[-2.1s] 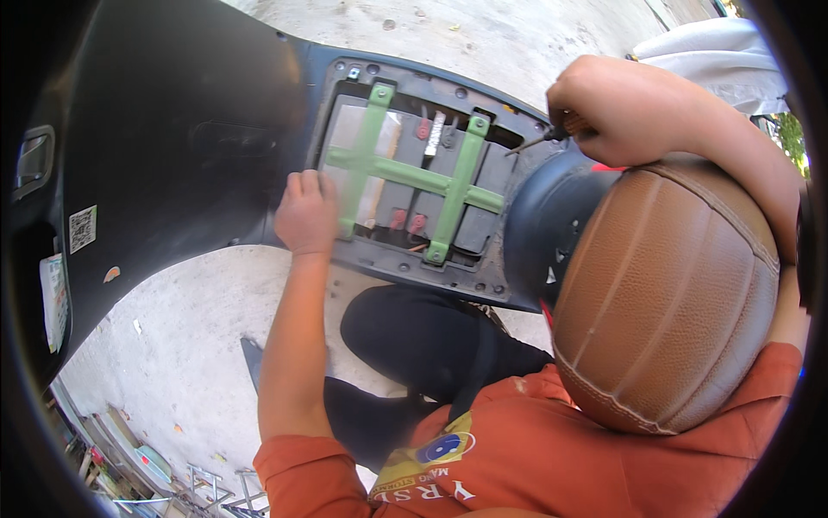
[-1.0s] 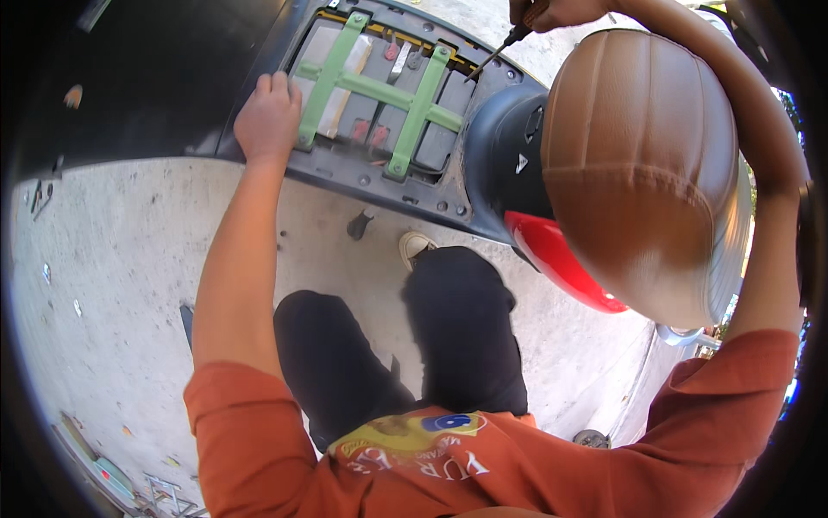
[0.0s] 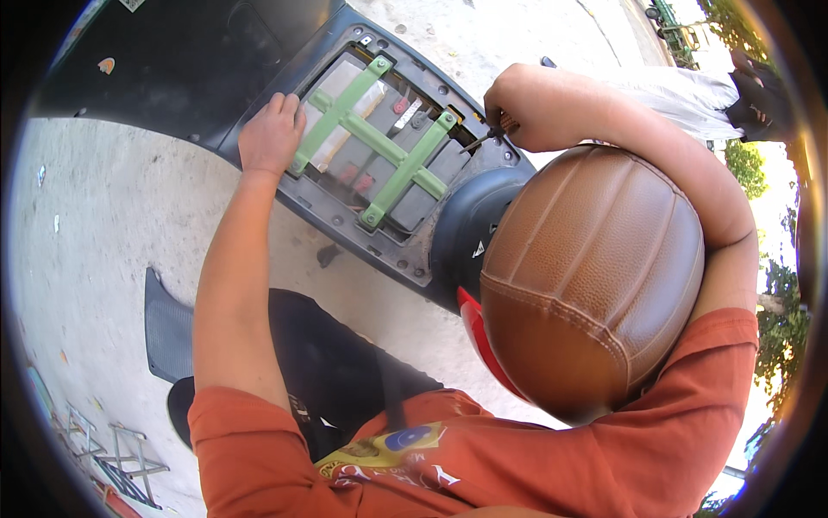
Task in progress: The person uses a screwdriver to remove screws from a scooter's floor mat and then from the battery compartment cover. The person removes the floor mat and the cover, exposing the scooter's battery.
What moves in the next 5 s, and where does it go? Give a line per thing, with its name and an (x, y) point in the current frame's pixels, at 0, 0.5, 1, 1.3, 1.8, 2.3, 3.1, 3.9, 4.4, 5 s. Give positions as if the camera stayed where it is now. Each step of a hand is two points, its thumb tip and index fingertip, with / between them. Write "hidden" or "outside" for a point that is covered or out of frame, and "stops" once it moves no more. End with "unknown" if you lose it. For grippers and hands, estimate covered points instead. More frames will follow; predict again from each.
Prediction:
orange-handled screwdriver: (497, 131) (517, 131) (527, 96) (526, 101) (521, 107) (524, 104) (525, 104) (521, 100) (535, 106) (454, 112)
left hand: (303, 108)/(292, 110) (305, 106)/(296, 107) (304, 106)/(294, 108) (304, 106)/(293, 110) (304, 104)/(294, 108) (304, 103)/(293, 106) (309, 106)/(301, 108) (538, 120)/(527, 98) (545, 111)/(535, 114) (541, 91)/(523, 103)
right hand: (525, 130)/(510, 125) (538, 128)/(529, 121) (554, 99)/(542, 86) (549, 104)/(538, 90) (551, 109)/(531, 100) (545, 104)/(539, 97) (552, 108)/(559, 108) (542, 110)/(553, 111) (559, 113)/(555, 109) (542, 106)/(528, 91)

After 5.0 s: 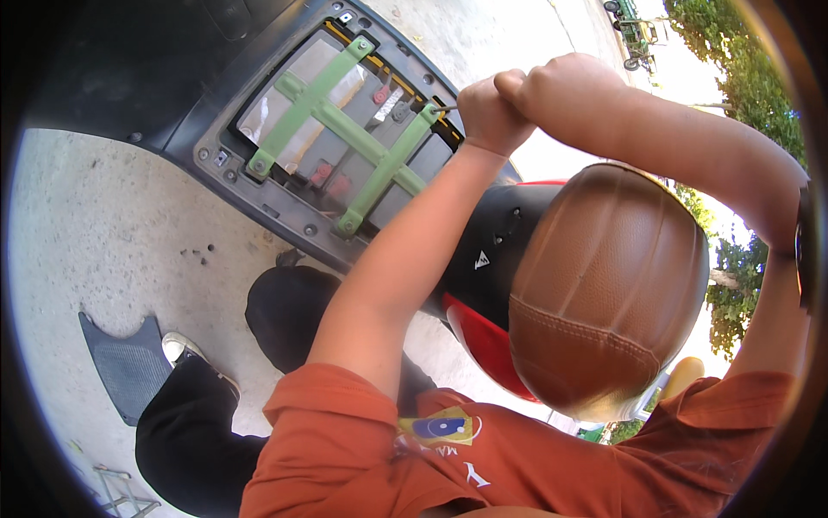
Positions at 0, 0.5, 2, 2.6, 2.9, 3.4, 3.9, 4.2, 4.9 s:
orange-handled screwdriver: (455, 107) (531, 36) (557, 89) (568, 66) (542, 97) (560, 92) (574, 75) (573, 90) (560, 79)
small metal screw: (431, 111) hidden hidden hidden (469, 112) stops
left hand: (549, 96)/(530, 106) (514, 60)/(498, 62) (580, 123)/(557, 109) (577, 113)/(557, 103) (571, 148)/(554, 129) (570, 130)/(564, 109) (573, 114)/(559, 97) (578, 152)/(568, 134) (574, 126)/(561, 111)
right hand: (558, 116)/(544, 98) (537, 45)/(553, 38) (555, 67)/(603, 107) (558, 75)/(585, 69) (553, 62)/(582, 83) (556, 103)/(576, 88) (570, 85)/(601, 82) (564, 93)/(587, 82) (571, 92)/(599, 82)

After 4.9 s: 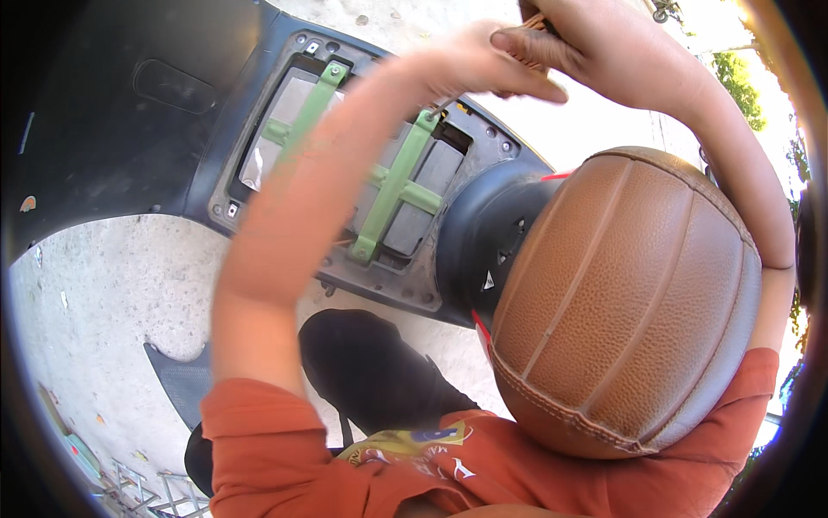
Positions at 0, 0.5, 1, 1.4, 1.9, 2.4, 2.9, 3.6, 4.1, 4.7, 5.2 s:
orange-handled screwdriver: (514, 45) (496, 88) (523, 67) (520, 72) (516, 33) (511, 43) (495, 74) (485, 71) (511, 86) (482, 65) (484, 80)
left hand: (557, 96)/(539, 82) (543, 85)/(518, 69) (554, 139)/(529, 116) (537, 71)/(519, 66) (552, 97)/(523, 91) (528, 61)/(506, 55) (494, 92)/(504, 72) (506, 96)/(498, 74) (507, 113)/(518, 86) (485, 97)/(488, 64) (472, 92)/(484, 78)
right hand: (518, 59)/(556, 32) (506, 91)/(525, 54) (533, 85)/(552, 53) (509, 80)/(547, 57) (505, 61)/(538, 46) (512, 74)/(547, 45) (513, 73)/(552, 71) (537, 88)/(546, 72) (526, 90)/(538, 77) (487, 66)/(505, 52) (498, 88)/(534, 83)

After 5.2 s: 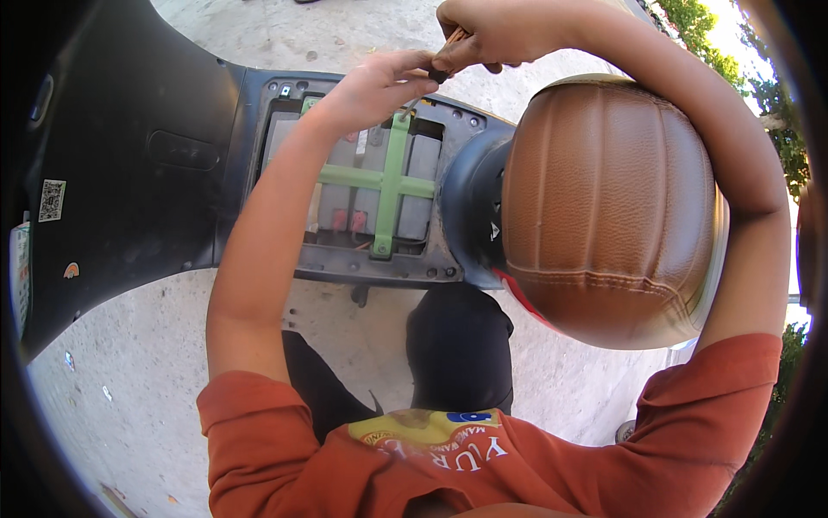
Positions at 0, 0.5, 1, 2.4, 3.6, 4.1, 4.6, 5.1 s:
left hand: (432, 86)/(438, 71) (435, 91)/(430, 68) (437, 93)/(432, 77) (400, 122)/(407, 98) (399, 118)/(407, 100) (400, 120)/(406, 99) (410, 120)/(417, 100) (404, 122)/(410, 102)
right hand: (451, 75)/(477, 61) (449, 63)/(456, 40) (453, 60)/(450, 39) (440, 54)/(446, 41) (449, 55)/(452, 39) (444, 55)/(441, 41) (450, 49)/(462, 43) (437, 53)/(453, 43)

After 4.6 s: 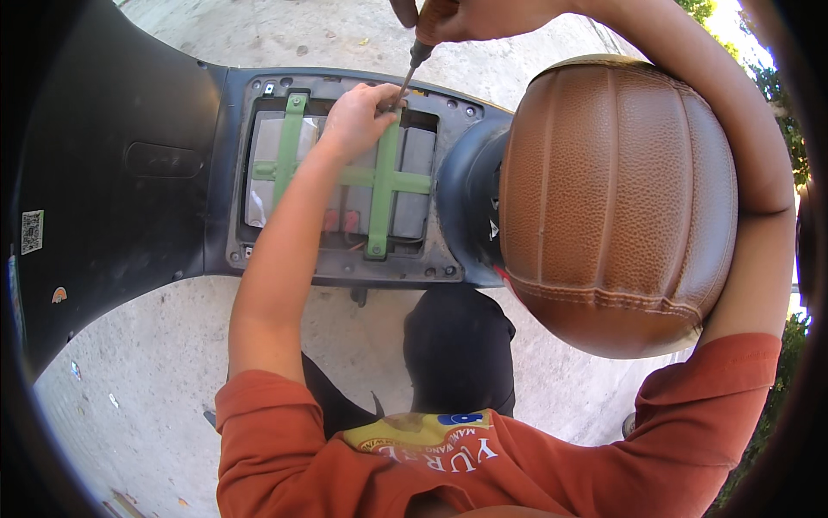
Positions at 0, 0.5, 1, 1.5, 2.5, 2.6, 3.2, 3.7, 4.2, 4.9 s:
orange-handled screwdriver: (420, 52) (420, 61) (410, 53) (422, 66) (378, 12) (352, 11) (364, 16) (314, 43) stops
small metal screw: (395, 110) (391, 110) (389, 109) (390, 105) (325, 109) hidden hidden hidden hidden hidden
left hand: (394, 114)/(400, 93) (388, 117)/(393, 96) (385, 114)/(392, 93) (395, 111)/(392, 99) (331, 116)/(326, 106) (292, 140)/(292, 133) (254, 192)/(255, 179) (243, 222)/(248, 203) (253, 210)/(263, 199) (318, 164)/(312, 175)
right hand: (423, 33)/(437, 27) (410, 40)/(429, 29) (418, 38)/(429, 24) (417, 32)/(439, 20) outside outside outside (326, 22)/(336, 10) (317, 24)/(335, 13) (326, 54)/(342, 39)

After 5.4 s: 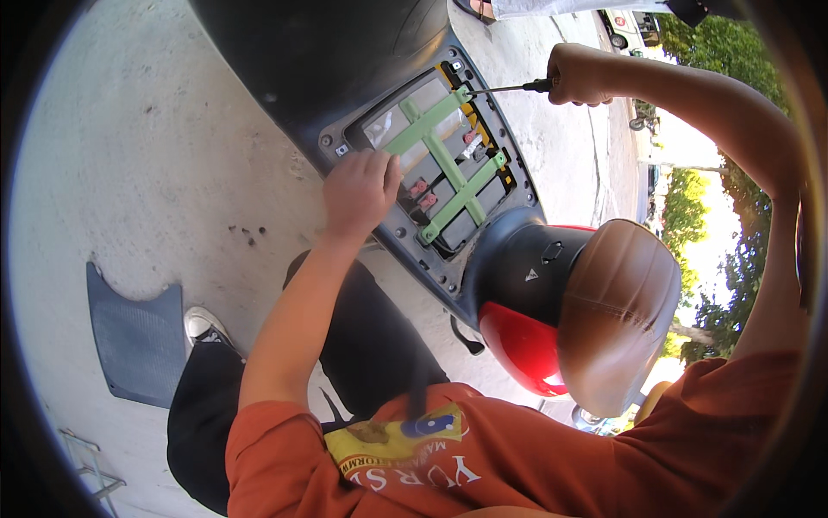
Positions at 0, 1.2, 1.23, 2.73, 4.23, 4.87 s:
small metal screw: (466, 93) (472, 99) (470, 98) (492, 102) (474, 98) (480, 98)
left hand: (393, 157)/(383, 165) (387, 148)/(376, 157) (384, 148)/(373, 157) (374, 143)/(360, 153) stops
right hand: (558, 100)/(567, 95) (536, 73)/(543, 60) (538, 77)/(544, 64) (556, 73)/(560, 62) (554, 71)/(559, 52) (552, 66)/(564, 55)

